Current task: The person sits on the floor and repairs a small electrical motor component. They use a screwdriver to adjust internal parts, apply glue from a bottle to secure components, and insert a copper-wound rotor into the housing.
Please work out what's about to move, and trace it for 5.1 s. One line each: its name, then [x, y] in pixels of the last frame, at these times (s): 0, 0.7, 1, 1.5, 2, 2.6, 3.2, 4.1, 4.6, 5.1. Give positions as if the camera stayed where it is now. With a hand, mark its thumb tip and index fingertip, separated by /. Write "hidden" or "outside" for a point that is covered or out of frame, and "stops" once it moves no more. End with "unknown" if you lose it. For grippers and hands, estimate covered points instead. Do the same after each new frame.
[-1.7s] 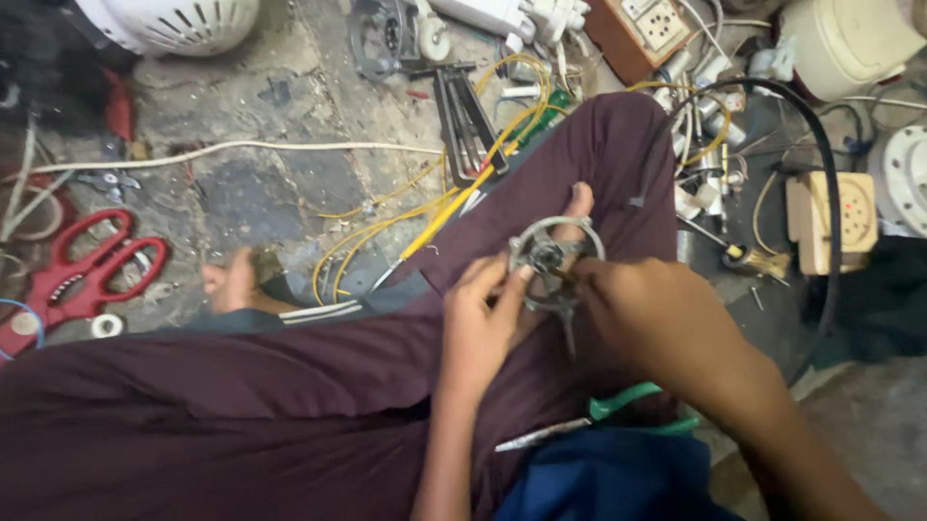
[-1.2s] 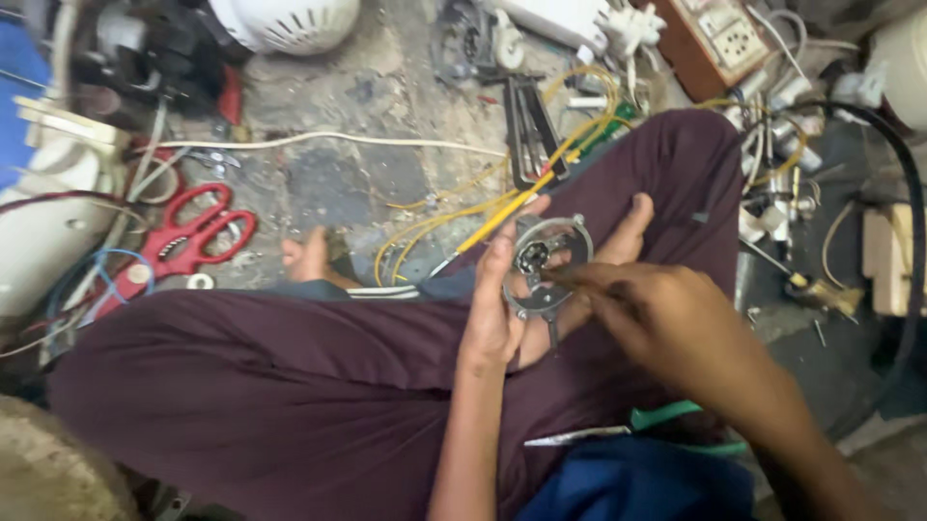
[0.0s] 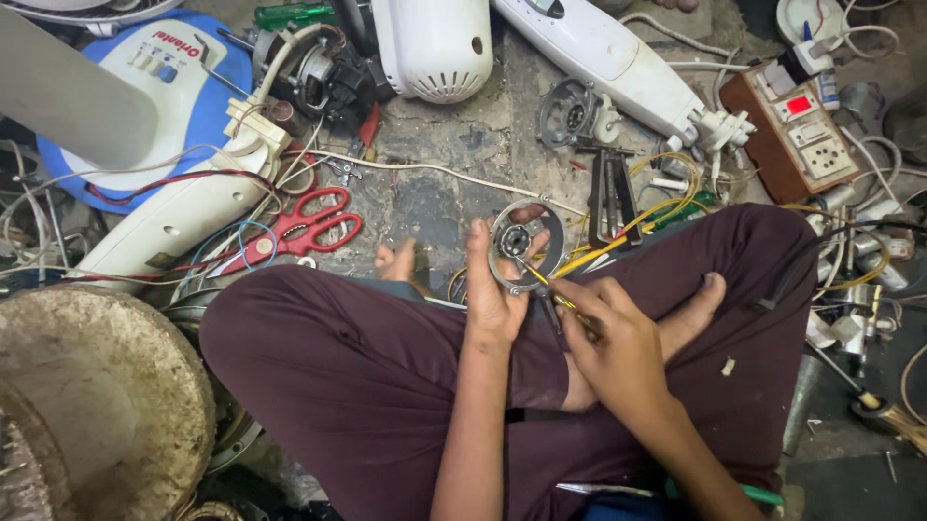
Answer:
round metal motor end housing: [524, 243] [526, 240] [521, 234] [518, 241] [503, 232] [504, 235] [509, 233] [510, 233] [515, 236] [523, 215]
yellow-handled screwdriver: [559, 297] [560, 296] [540, 277] [533, 262] [537, 283] [550, 292] [524, 259] [550, 294] [534, 287] [517, 251]
left hand: [471, 222]/[518, 215] [477, 222]/[515, 212] [481, 217]/[518, 211] [490, 209]/[510, 203] [456, 218]/[494, 204] [452, 217]/[495, 208] [467, 216]/[502, 207] [463, 202]/[506, 209] [477, 203]/[507, 209] [501, 188]/[517, 197]
right hand: [562, 312]/[556, 280] [562, 308]/[555, 274] [555, 308]/[543, 270] [544, 267]/[532, 257] [550, 304]/[534, 275] [539, 293]/[530, 263] [531, 286]/[521, 257] [541, 299]/[532, 265] [534, 302]/[525, 271] [526, 277]/[517, 251]

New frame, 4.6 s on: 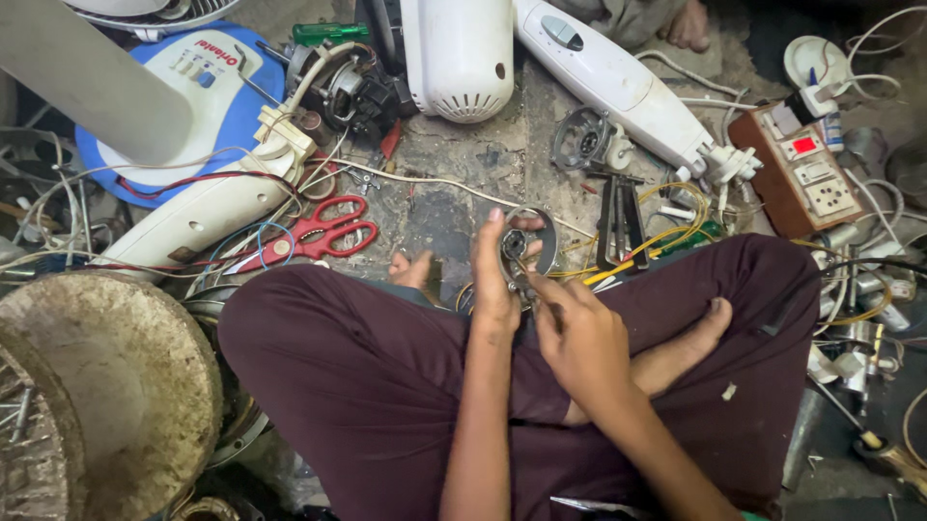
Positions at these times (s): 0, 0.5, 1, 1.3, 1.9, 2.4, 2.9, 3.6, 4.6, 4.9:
round metal motor end housing: [526, 247] [534, 229] [519, 244] [527, 242] [524, 245] [551, 248] [556, 250] [558, 255] [558, 259] [546, 259]
yellow-handled screwdriver: [542, 294] [527, 261] [707, 311] [802, 397] [770, 403] [628, 272] [606, 261] [606, 252] [628, 253] [612, 257]
small whitish scrap: [729, 391] [729, 391] [729, 391] [729, 391] [725, 388] [644, 328] [560, 266] [569, 247] hidden hidden
left hand: [491, 215]/[518, 223] [514, 202]/[528, 212] [472, 219]/[517, 225] [476, 214]/[525, 218] [467, 224]/[518, 206] [504, 216]/[546, 213] [518, 216]/[553, 224] [523, 215]/[561, 223] [548, 232]/[537, 232] [540, 248]/[516, 250]
right hand: [541, 309]/[534, 278] [535, 286]/[527, 261] [696, 336]/[707, 314] [770, 373]/[761, 368] [726, 388]/[735, 381] [585, 279]/[584, 266] [570, 272]/[574, 253] [576, 258]/[587, 250] [611, 263]/[615, 250] [599, 269]/[599, 254]

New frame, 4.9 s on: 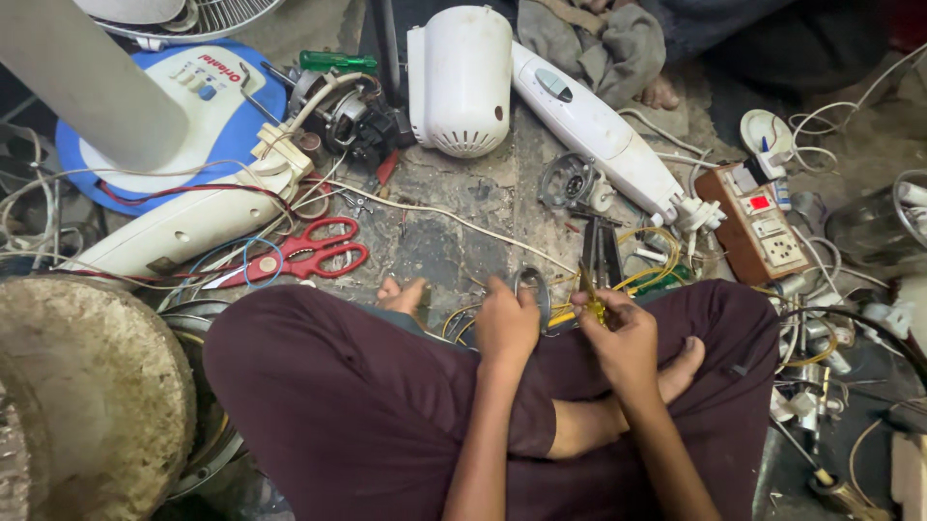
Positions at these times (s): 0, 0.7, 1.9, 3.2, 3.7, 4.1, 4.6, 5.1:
round metal motor end housing: [530, 298] [509, 282] stops
yellow-handled screwdriver: [592, 300] [603, 308] [633, 302] [640, 314] [613, 310] [619, 287] [611, 289] [605, 289]
small whitish scrap: hidden [577, 315] [600, 311] [590, 319] [593, 317] [590, 299] hidden hidden
left hand: [525, 287]/[501, 287] [564, 311]/[567, 308] [592, 317]/[594, 303] [582, 318]/[589, 317] [588, 321]/[584, 312] [584, 307]/[581, 301] [585, 311]/[583, 305] [569, 293]/[565, 302]
right hand: [580, 311]/[580, 296] [584, 311]/[587, 304] [612, 293]/[604, 307] [601, 317]/[603, 308] [601, 310]/[607, 302] [596, 291]/[596, 307] [593, 287]/[593, 311] [594, 292]/[581, 321]

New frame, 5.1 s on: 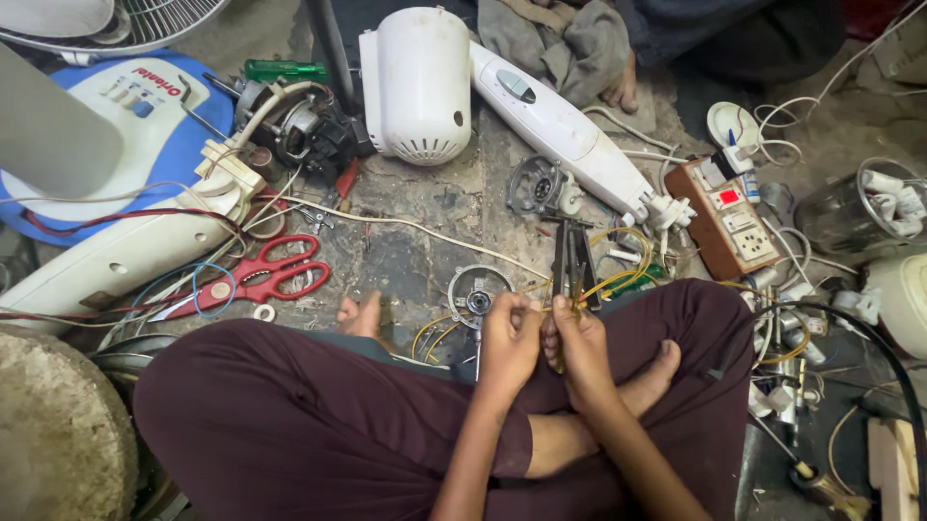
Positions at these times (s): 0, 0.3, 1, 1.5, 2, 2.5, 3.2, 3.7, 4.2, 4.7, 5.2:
yellow-handled screwdriver: [575, 297] [578, 303] [569, 308] [570, 308] [567, 313] [567, 307] [551, 311] [548, 320] [547, 325] [543, 319] [547, 327]
left hand: [538, 303]/[535, 312] [527, 303]/[527, 311] [525, 292]/[517, 314] [517, 295]/[504, 311] [501, 293]/[501, 319] [494, 293]/[506, 296] [480, 300]/[504, 302] [482, 307]/[502, 308] [507, 331]/[508, 325] [507, 329]/[504, 330] [510, 337]/[514, 341]
right hand: [564, 300]/[552, 331] [562, 306]/[553, 331] [548, 314]/[549, 328] [548, 313]/[549, 327] [545, 313]/[547, 325] [540, 315]/[534, 320] [520, 320]/[523, 301] [519, 323]/[518, 317] [520, 333]/[522, 319] [525, 321]/[525, 316] [523, 335]/[519, 321]

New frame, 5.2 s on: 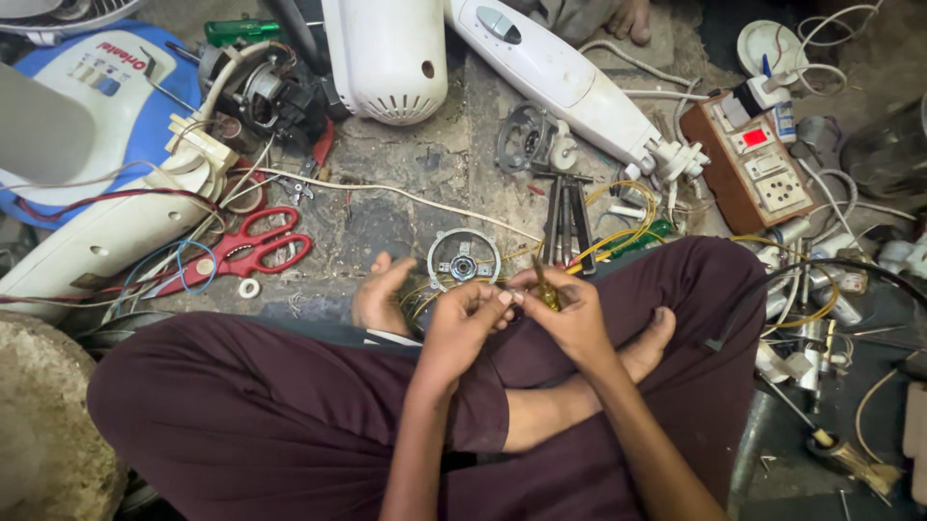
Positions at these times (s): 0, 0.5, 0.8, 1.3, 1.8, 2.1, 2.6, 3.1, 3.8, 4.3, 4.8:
round metal motor end housing: [463, 263] [463, 263] [463, 263] [463, 263] [463, 263] [463, 263] [463, 263] [463, 263] [463, 263] [481, 248] [461, 251]
yellow-handled screwdriver: [546, 288] [537, 292] [539, 285] [556, 274] [565, 277] [559, 283] [562, 282] [559, 276] [540, 280] [551, 263] [533, 276]
small whitish scrap: [513, 297] hidden hidden hidden hidden [516, 279] [516, 278] [514, 280] [506, 284] [513, 264] hidden
left hand: [505, 299]/[512, 303] [503, 298]/[497, 295] [505, 287]/[504, 281] [522, 291]/[521, 284] [506, 280]/[511, 275] [504, 276]/[509, 269] [509, 279]/[509, 268] [509, 281]/[507, 268] [429, 256]/[426, 242] [464, 240]/[449, 231] [444, 248]/[435, 217]
right hand: [520, 297]/[516, 282] [520, 293]/[522, 289] [524, 285]/[533, 293] [533, 274]/[534, 290] [545, 274]/[535, 281] [532, 278]/[528, 271] [525, 280]/[526, 268] [522, 285]/[520, 268] [506, 284]/[507, 270] [518, 271]/[522, 260] [506, 265]/[510, 258]

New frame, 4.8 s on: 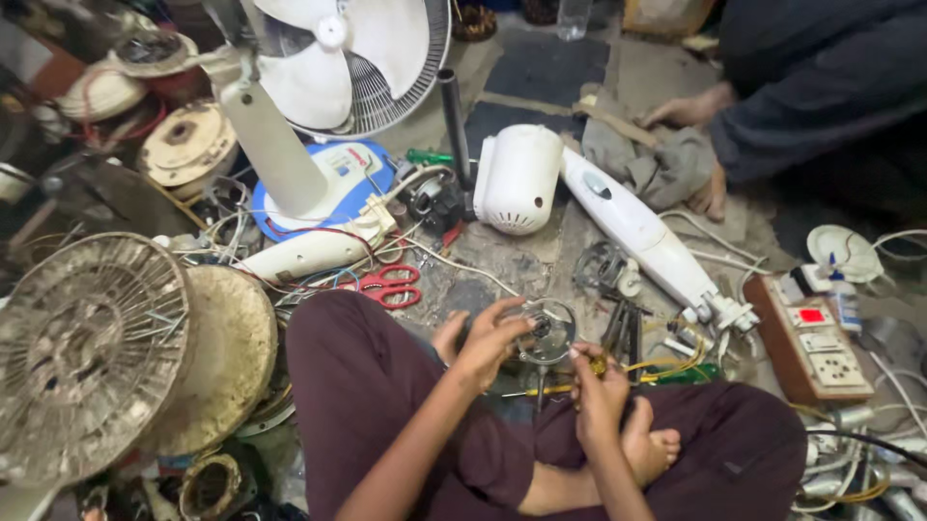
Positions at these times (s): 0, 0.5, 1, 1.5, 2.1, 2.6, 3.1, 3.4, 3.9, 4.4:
round metal motor end housing: [543, 330] [586, 364] [652, 385] [629, 390] [627, 405] [629, 399] [617, 379] [590, 350] [596, 352] [594, 356]
yellow-handled screwdriver: [600, 363] [643, 356] [697, 388] [679, 407] [660, 419] [654, 410] [649, 388] [700, 396] [646, 397] [624, 383]
left hand: [530, 324]/[527, 301] [561, 340]/[573, 338] [636, 366]/[633, 361] [604, 366]/[616, 358] [622, 413]/[622, 368] [628, 397]/[628, 364] [618, 370]/[616, 355] [590, 340]/[580, 324] [587, 343]/[576, 324] [587, 349]/[586, 336]
right hand: [578, 349]/[582, 344] [623, 345]/[631, 339] [673, 382]/[680, 380] [655, 400]/[665, 393] [643, 410]/[656, 400] [637, 405]/[647, 391] [646, 395]/[647, 372] [663, 393]/[682, 382] [642, 404]/[645, 381] [623, 390]/[618, 365]

